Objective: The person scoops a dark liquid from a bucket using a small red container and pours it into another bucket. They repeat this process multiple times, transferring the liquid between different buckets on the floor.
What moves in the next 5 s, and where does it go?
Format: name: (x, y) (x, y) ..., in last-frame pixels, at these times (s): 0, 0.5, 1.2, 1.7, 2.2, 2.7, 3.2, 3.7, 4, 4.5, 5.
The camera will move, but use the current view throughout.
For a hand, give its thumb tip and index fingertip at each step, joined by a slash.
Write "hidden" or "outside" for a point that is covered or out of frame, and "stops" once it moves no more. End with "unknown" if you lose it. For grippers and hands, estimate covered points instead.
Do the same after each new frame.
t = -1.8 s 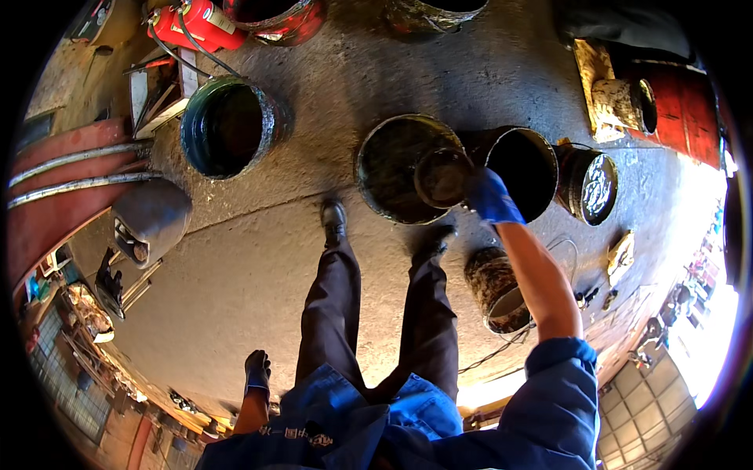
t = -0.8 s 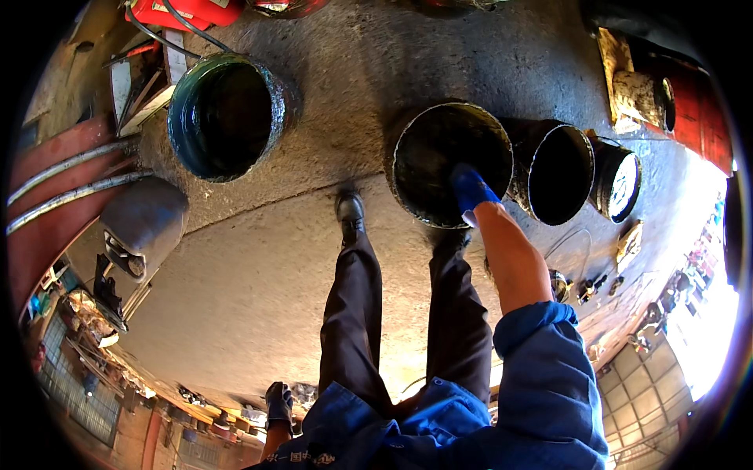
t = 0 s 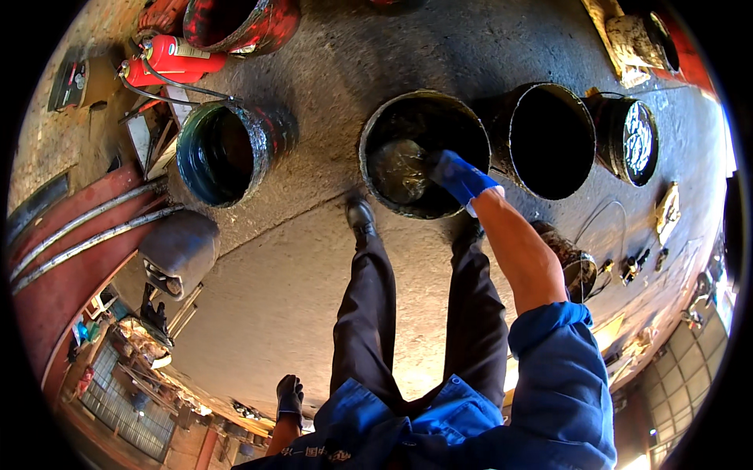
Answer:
grease-coated round metal scoop: (399, 170) (393, 176) (413, 170) (469, 154) (522, 150) (525, 148) (528, 145) (535, 150) (452, 158) (429, 166) hidden
left hand: (289, 383)/(289, 381) (289, 380)/(289, 379) (284, 374)/(283, 372) (284, 368)/(283, 367) (288, 369)/(288, 368) (292, 389)/(292, 390) (298, 381)/(297, 381) (298, 377)/(297, 375) (300, 376)/(300, 375) (302, 394)/(306, 396) (302, 398)/(306, 399)
right hand: (422, 175)/(420, 175) (417, 170)/(417, 173) (443, 167)/(441, 174) (505, 166)/(501, 164) (539, 161)/(539, 161) (520, 161)/(526, 153) (541, 155)/(542, 154) (548, 164)/(547, 169) (470, 167)/(466, 173) (442, 144)/(437, 157) (423, 149)/(427, 151)

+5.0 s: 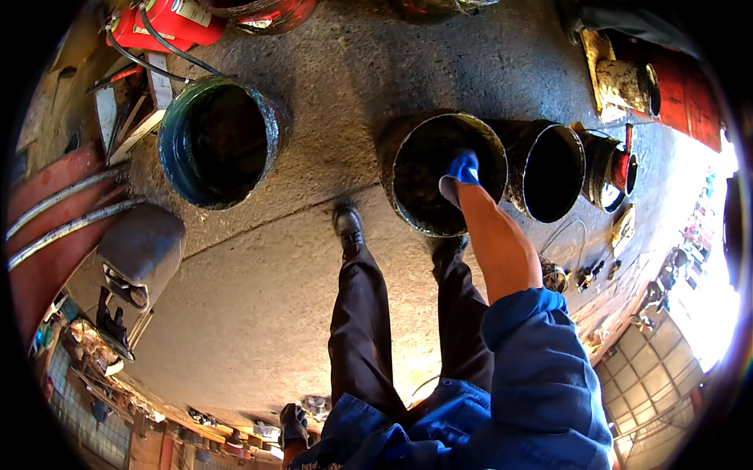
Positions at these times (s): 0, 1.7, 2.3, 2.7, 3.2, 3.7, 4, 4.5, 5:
grease-coated round metal scoop: hidden (450, 186) (519, 187) (529, 177) (537, 178) (545, 178) (554, 181) (456, 185) (429, 176)
left hand: (292, 403)/(295, 404) (289, 380)/(287, 378) (289, 378)/(285, 374) (295, 380)/(291, 377) (289, 395)/(287, 394) (294, 380)/(293, 380) (295, 375)/(293, 373) (289, 385)/(289, 383) (288, 404)/(289, 404)
right hand: (442, 161)/(445, 163) (479, 188)/(473, 190) (535, 199)/(533, 191) (543, 190)/(542, 191) (537, 192)/(544, 184) (558, 193)/(556, 195) (562, 199)/(557, 198) (467, 178)/(466, 183) (438, 155)/(440, 157)

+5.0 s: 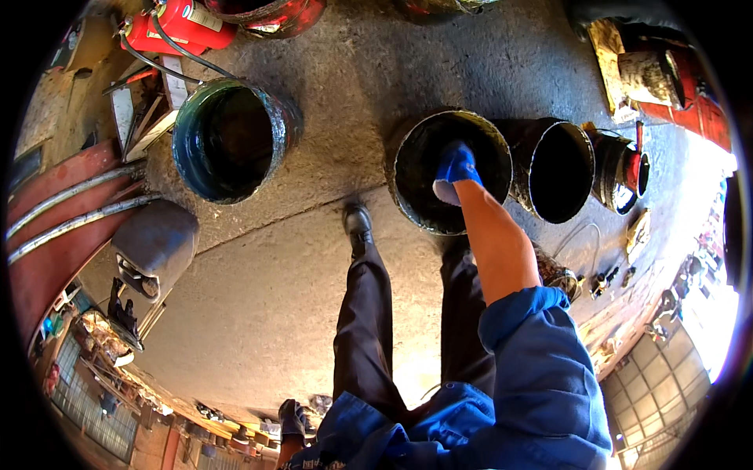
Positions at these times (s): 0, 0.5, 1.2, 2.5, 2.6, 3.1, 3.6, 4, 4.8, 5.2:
grease-coated round metal scoop: (432, 176) (408, 168) (432, 180) (542, 180) (550, 181) hidden hidden hidden hidden (539, 173)
left hand: (290, 401)/(292, 401) (283, 395)/(283, 395) (283, 379)/(282, 377) (290, 379)/(286, 376) (289, 382)/(286, 380) (302, 381)/(300, 386) (300, 381)/(297, 380) (288, 374)/(289, 376) (256, 348)/(258, 350) (257, 337)/(262, 342)
right hand: (441, 155)/(443, 157) (435, 170)/(433, 168) (460, 186)/(454, 187) (550, 197)/(556, 190) (548, 198)/(557, 186) (550, 167)/(555, 165) (541, 175)/(544, 172) (535, 181)/(537, 178) (517, 191)/(517, 182) (546, 195)/(537, 196)

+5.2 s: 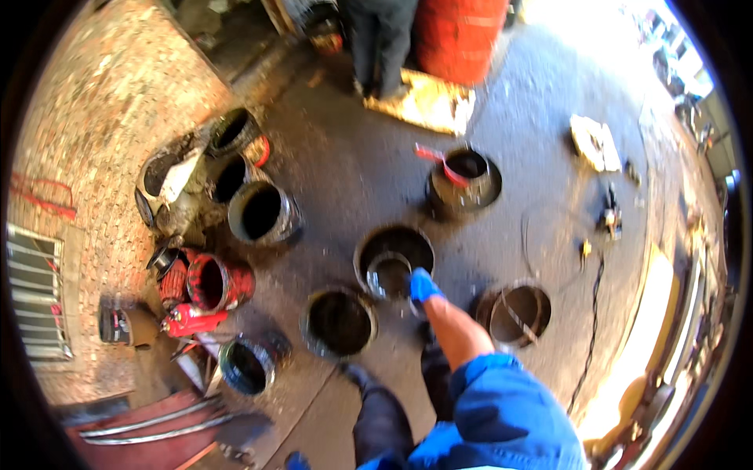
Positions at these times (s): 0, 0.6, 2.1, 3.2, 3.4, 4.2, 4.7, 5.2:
grease-coated round metal scoop: (391, 276) (396, 279) (426, 269) (493, 171) (483, 182) (475, 189) (481, 191) (437, 241)
red ladle with red handle: (466, 167) (466, 167) (461, 171) (376, 282) (372, 291) (375, 288) (379, 283) (373, 281)
left hand: (299, 451)/(303, 453) (280, 346)/(286, 344) (448, 187)/(450, 193) (364, 303)/(367, 306) (360, 313)/(360, 314) (365, 309)/(368, 311) (371, 304)/(376, 307) (371, 303)/(378, 306)
right hand: (409, 281)/(406, 287) (416, 285)/(417, 289) (443, 275)/(441, 281) (504, 172)/(506, 176) (490, 185)/(493, 189) (488, 197)/(488, 203) (495, 198)/(494, 202) (458, 243)/(458, 245)

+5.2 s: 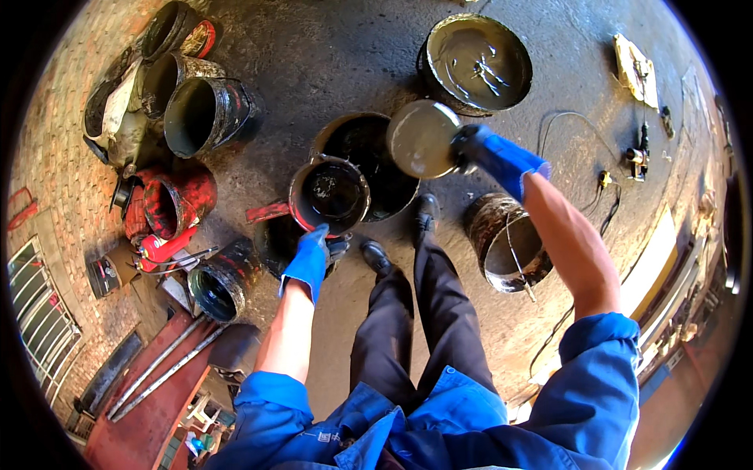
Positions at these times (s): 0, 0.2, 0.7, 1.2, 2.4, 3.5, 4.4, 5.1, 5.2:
grease-coated round metal scoop: (424, 139) (392, 171) (367, 193) (369, 195) (383, 184) (501, 58) (477, 67) (492, 66) (498, 66)
red ladle with red handle: (329, 195) (327, 198) (312, 189) (314, 178) (307, 211) (333, 204) (336, 206) (337, 197) (340, 198)
left hand: (328, 223)/(340, 225) (320, 227)/(330, 229) (296, 216)/(302, 224) (289, 207)/(293, 207) (311, 244)/(322, 241) (340, 235)/(352, 234) (343, 234)/(356, 235) (344, 229)/(355, 228) (347, 229)/(358, 228)
right hand: (455, 146)/(455, 147) (422, 176)/(424, 177) (389, 203)/(390, 207) (431, 194)/(379, 216) (404, 190)/(409, 193) (516, 58)/(514, 61) (491, 85)/(490, 87) (506, 84)/(505, 86) (512, 84)/(510, 86)

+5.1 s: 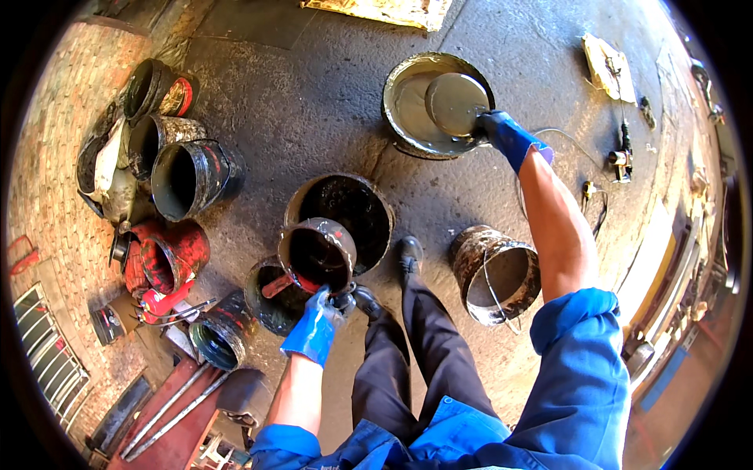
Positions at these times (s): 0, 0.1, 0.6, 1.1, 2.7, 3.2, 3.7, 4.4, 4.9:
grease-coated round metal scoop: (456, 103) (462, 103) (439, 126) (347, 231) (349, 250) (355, 250) (415, 173) (451, 107) (440, 112)
red ladle with red handle: (316, 255) (320, 256) (312, 259) (290, 271) (280, 265) (283, 270) (291, 259) (308, 257) (314, 260)
left hand: (327, 285)/(337, 283) (329, 284)/(340, 283) (323, 289)/(335, 286) (296, 297)/(303, 294) (290, 292)/(300, 290) (299, 295)/(310, 290) (308, 283)/(318, 279) (316, 288)/(323, 289) (321, 289)/(330, 291)
right hand: (472, 120)/(471, 121) (478, 120)/(476, 121) (465, 139)/(463, 143) (379, 241)/(380, 235) (370, 259)/(370, 260) (381, 248)/(383, 246) (434, 173)/(434, 182) (464, 127)/(464, 127) (457, 124)/(456, 130)

